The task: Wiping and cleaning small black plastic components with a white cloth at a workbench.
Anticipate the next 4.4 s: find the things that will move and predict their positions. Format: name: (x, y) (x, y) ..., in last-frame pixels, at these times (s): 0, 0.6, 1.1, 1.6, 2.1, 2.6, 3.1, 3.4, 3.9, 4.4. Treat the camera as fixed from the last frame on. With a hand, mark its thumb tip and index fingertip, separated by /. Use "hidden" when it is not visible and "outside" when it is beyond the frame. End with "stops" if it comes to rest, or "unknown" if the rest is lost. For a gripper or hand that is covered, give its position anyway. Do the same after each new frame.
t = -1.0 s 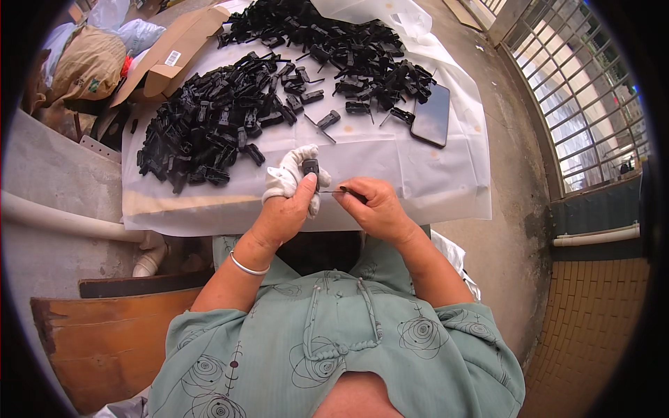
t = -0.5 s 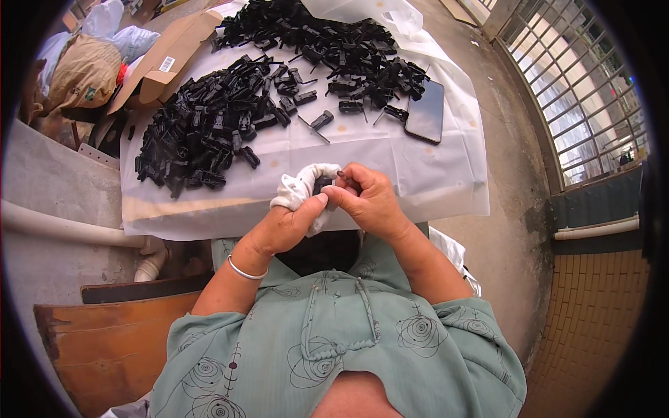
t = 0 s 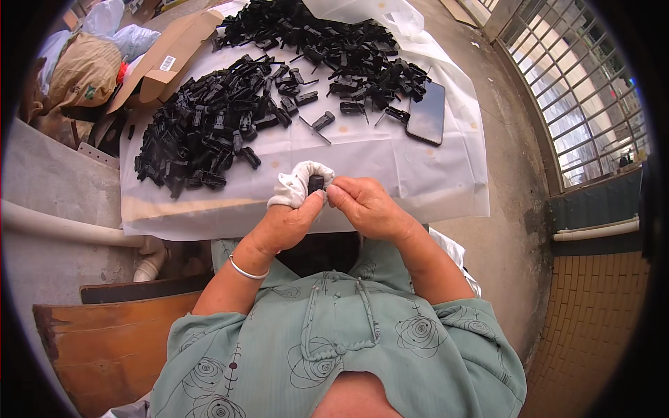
small trimming knife: hidden hidden hidden hidden hidden hidden hidden (334, 197) (348, 190) hidden
black plastic component: (316, 185) (307, 219) hidden hidden hidden hidden hidden hidden hidden hidden
black plastic component: (323, 121) (323, 121) (305, 165) (317, 177) (320, 181) (324, 183) (316, 187) (310, 179) (321, 188) (315, 185)
left hand: (321, 195)/(329, 179) (308, 197)/(309, 177) (291, 159)/(302, 151) (313, 174)/(316, 162) (319, 193)/(320, 176) (324, 195)/(325, 175) (316, 192)/(318, 173) (313, 187)/(309, 167) (321, 202)/(332, 183) (316, 196)/(320, 180)
right hand: (329, 191)/(335, 203) (334, 156)/(343, 156) (326, 194)/(326, 186) (315, 202)/(322, 189) (328, 182)/(334, 187) (328, 187)/(329, 202) (320, 185)/(318, 197) (329, 200)/(330, 195) (329, 188)/(334, 184) (319, 191)/(326, 199)

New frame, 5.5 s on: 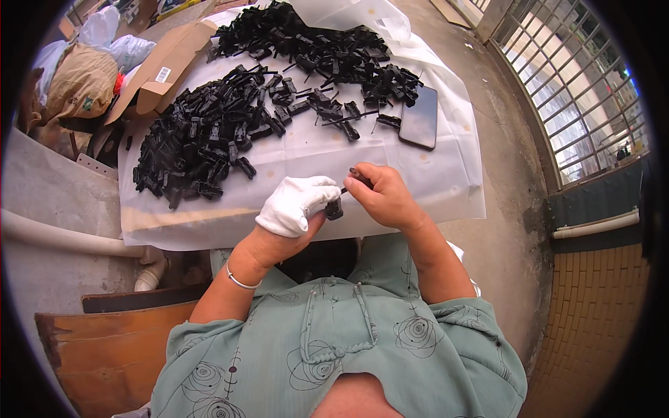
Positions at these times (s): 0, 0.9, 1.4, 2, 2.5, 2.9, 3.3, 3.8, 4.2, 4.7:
small trimming knife: (360, 178) (355, 202) hidden hidden hidden hidden hidden (336, 207) (342, 200) hidden
black plastic component: (333, 208) (319, 194) (323, 193) (322, 197) (318, 195) (319, 193) (320, 194) (299, 184) (313, 200) (311, 198)
left hand: (323, 208)/(333, 187) (316, 194)/(314, 173) (318, 198)/(321, 181) (321, 206)/(323, 186) (318, 206)/(317, 189) (318, 204)/(321, 184) (321, 204)/(320, 183) (303, 189)/(305, 165) (315, 211)/(326, 187) (315, 206)/(318, 190)
right hand: (346, 181)/(352, 185) (331, 220)/(344, 177) (305, 236)/(304, 226) (337, 185)/(342, 190) (324, 198)/(336, 208) (323, 191)/(331, 206) (325, 193)/(327, 207) (326, 213)/(324, 207) (319, 205)/(330, 208) (317, 205)/(325, 211)

